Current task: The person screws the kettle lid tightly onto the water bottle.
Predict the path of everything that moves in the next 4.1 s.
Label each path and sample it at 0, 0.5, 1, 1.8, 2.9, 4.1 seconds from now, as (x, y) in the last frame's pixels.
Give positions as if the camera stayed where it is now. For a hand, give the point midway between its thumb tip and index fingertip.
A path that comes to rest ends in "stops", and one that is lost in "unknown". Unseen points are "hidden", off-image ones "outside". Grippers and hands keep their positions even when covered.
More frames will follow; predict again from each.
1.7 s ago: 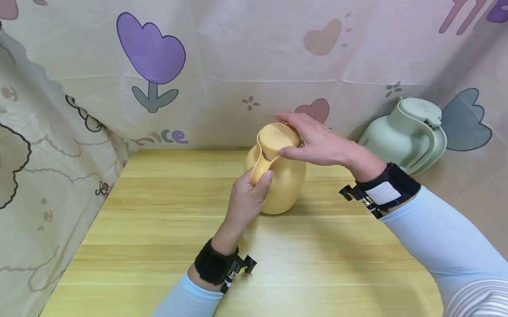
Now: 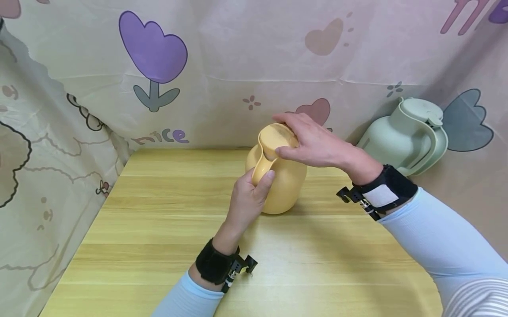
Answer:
yellow kettle: (278, 177) (278, 177) (278, 178) (278, 180) (270, 169) hidden
left hand: (276, 177) (276, 176) (277, 177) (277, 181) (290, 176) unknown
right hand: (279, 133) (277, 131) (276, 135) (281, 143) (286, 145) unknown

